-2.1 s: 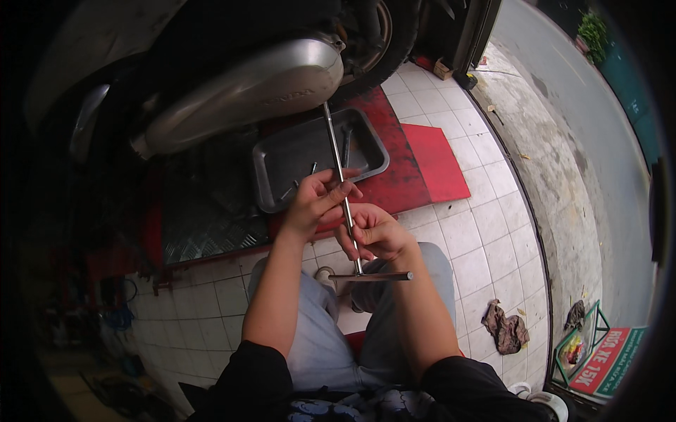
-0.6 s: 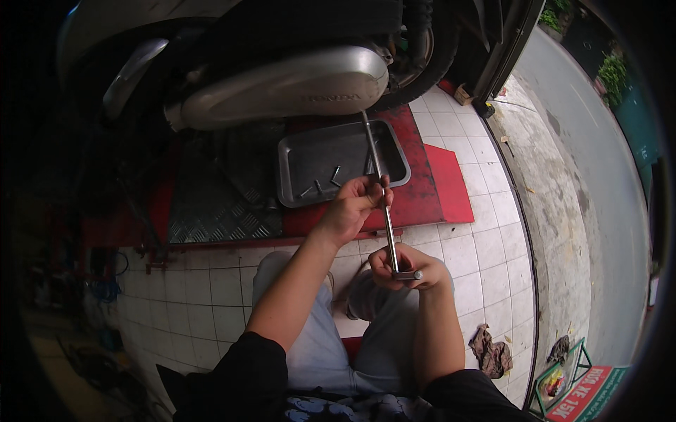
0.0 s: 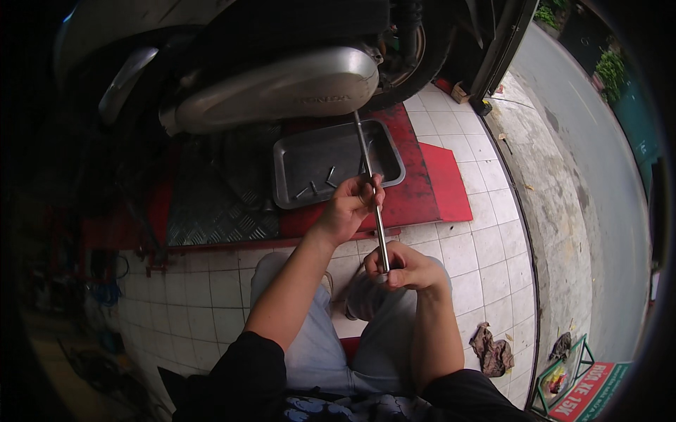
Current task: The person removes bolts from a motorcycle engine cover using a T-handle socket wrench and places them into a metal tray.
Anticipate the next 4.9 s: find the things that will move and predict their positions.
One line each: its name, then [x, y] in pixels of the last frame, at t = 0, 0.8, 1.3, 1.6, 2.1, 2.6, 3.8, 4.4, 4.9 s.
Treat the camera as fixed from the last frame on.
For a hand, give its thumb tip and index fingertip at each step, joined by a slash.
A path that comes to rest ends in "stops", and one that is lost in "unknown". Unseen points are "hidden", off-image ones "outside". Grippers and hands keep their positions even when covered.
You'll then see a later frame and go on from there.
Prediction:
left hand: [371, 187]/[379, 185] [372, 188]/[380, 186] [375, 193]/[377, 183] [377, 193]/[376, 176] [363, 179]/[375, 184] [369, 175]/[382, 179] [370, 173]/[373, 180] [373, 168]/[381, 168] [369, 171]/[372, 173]
right hand: [395, 284]/[385, 280] [387, 278]/[373, 280] [447, 259]/[390, 246] [445, 222]/[386, 238] [392, 228]/[372, 227] [398, 219]/[375, 222] [395, 217]/[369, 220] [414, 211]/[379, 218] [392, 218]/[365, 212]

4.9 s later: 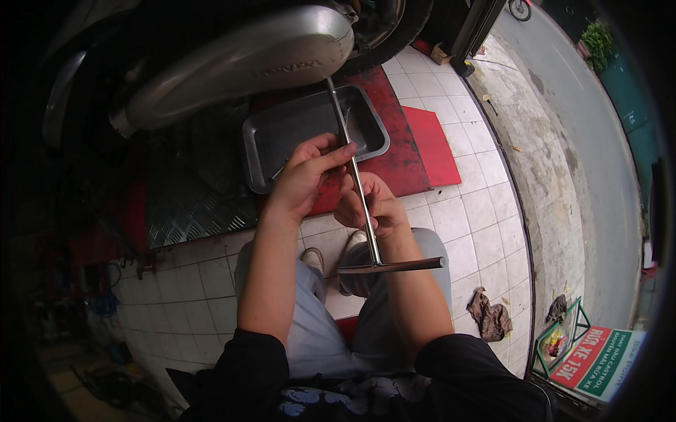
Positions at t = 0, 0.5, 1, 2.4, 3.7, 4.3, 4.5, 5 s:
T-handle socket wrench: [357, 179] [357, 181] [354, 181] [370, 177] [369, 178] [373, 179] [370, 181] [375, 178]
left hand: [349, 146]/[352, 148] [344, 146]/[353, 145] [350, 147]/[355, 147] [361, 154]/[373, 141] [363, 148]/[373, 134] [357, 148]/[371, 136] [363, 154]/[368, 140] [367, 154]/[373, 136]
right hand: [379, 199]/[347, 194] [381, 200]/[354, 197] [378, 202]/[350, 197] [406, 198]/[363, 194] [413, 203]/[372, 208] [413, 196]/[369, 204] [412, 192]/[368, 207] [414, 193]/[365, 202]

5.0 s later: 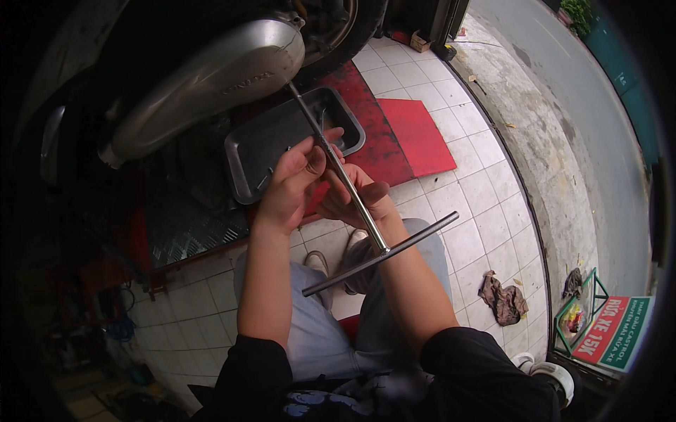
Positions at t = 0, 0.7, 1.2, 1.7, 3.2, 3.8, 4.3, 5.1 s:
T-handle socket wrench: [342, 173] [334, 177] [335, 179] [330, 181] [339, 179] [330, 183] [314, 185] [304, 187]
left hand: [329, 152]/[338, 132] [320, 155]/[332, 141] [320, 150]/[331, 138] [321, 151]/[330, 140] [306, 140]/[328, 133] [319, 151]/[329, 134] [312, 145]/[319, 136] [280, 129]/[304, 133]
right hand: [382, 182]/[337, 199] [359, 187]/[330, 191] [360, 185]/[332, 191] [351, 189]/[317, 189] [352, 182]/[322, 182] [355, 175]/[302, 189] [332, 198]/[306, 201] [315, 202]/[300, 197]

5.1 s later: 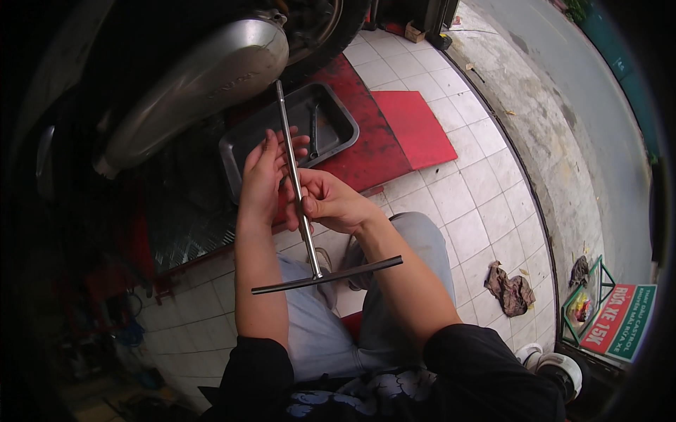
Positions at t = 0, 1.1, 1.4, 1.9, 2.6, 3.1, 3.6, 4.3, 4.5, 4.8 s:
T-handle socket wrench: [297, 186] [308, 186] [309, 188] [312, 186] [262, 209] [258, 202] [255, 205] [252, 208] [253, 209] [236, 216]
left hand: [269, 129]/[295, 131] [284, 114]/[278, 88] [285, 110]/[281, 85] [278, 120]/[285, 113] [253, 151]/[264, 150] [232, 164]/[243, 154] [231, 167]/[241, 157] [224, 168]/[237, 161] [224, 167]/[246, 161] [216, 166]/[236, 162]
right hand: [307, 201]/[292, 196] [317, 207]/[309, 204] [317, 208]/[310, 204] [321, 206]/[313, 200] [275, 223]/[252, 221] [266, 229]/[236, 208] [264, 231]/[233, 211] [259, 232]/[231, 213] [259, 229]/[234, 212] [240, 233]/[219, 239]

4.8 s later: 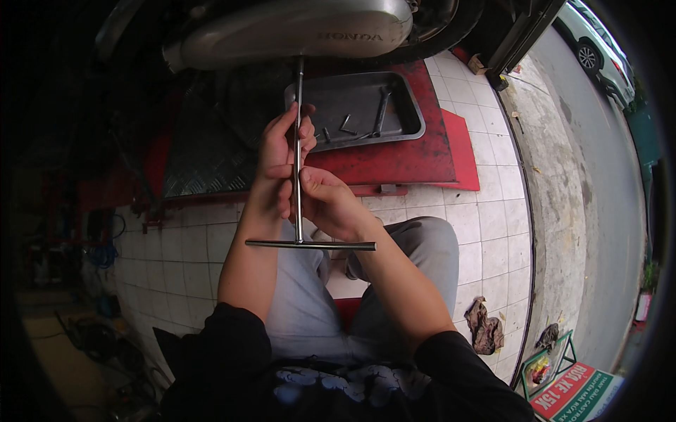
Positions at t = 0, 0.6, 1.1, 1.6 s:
left hand: [292, 105]/[312, 109] [294, 98]/[313, 105] [291, 103]/[319, 112] [285, 135]/[320, 135]
right hand: [304, 175]/[274, 174] [273, 193]/[282, 232] [281, 197]/[291, 225] [288, 182]/[280, 218]

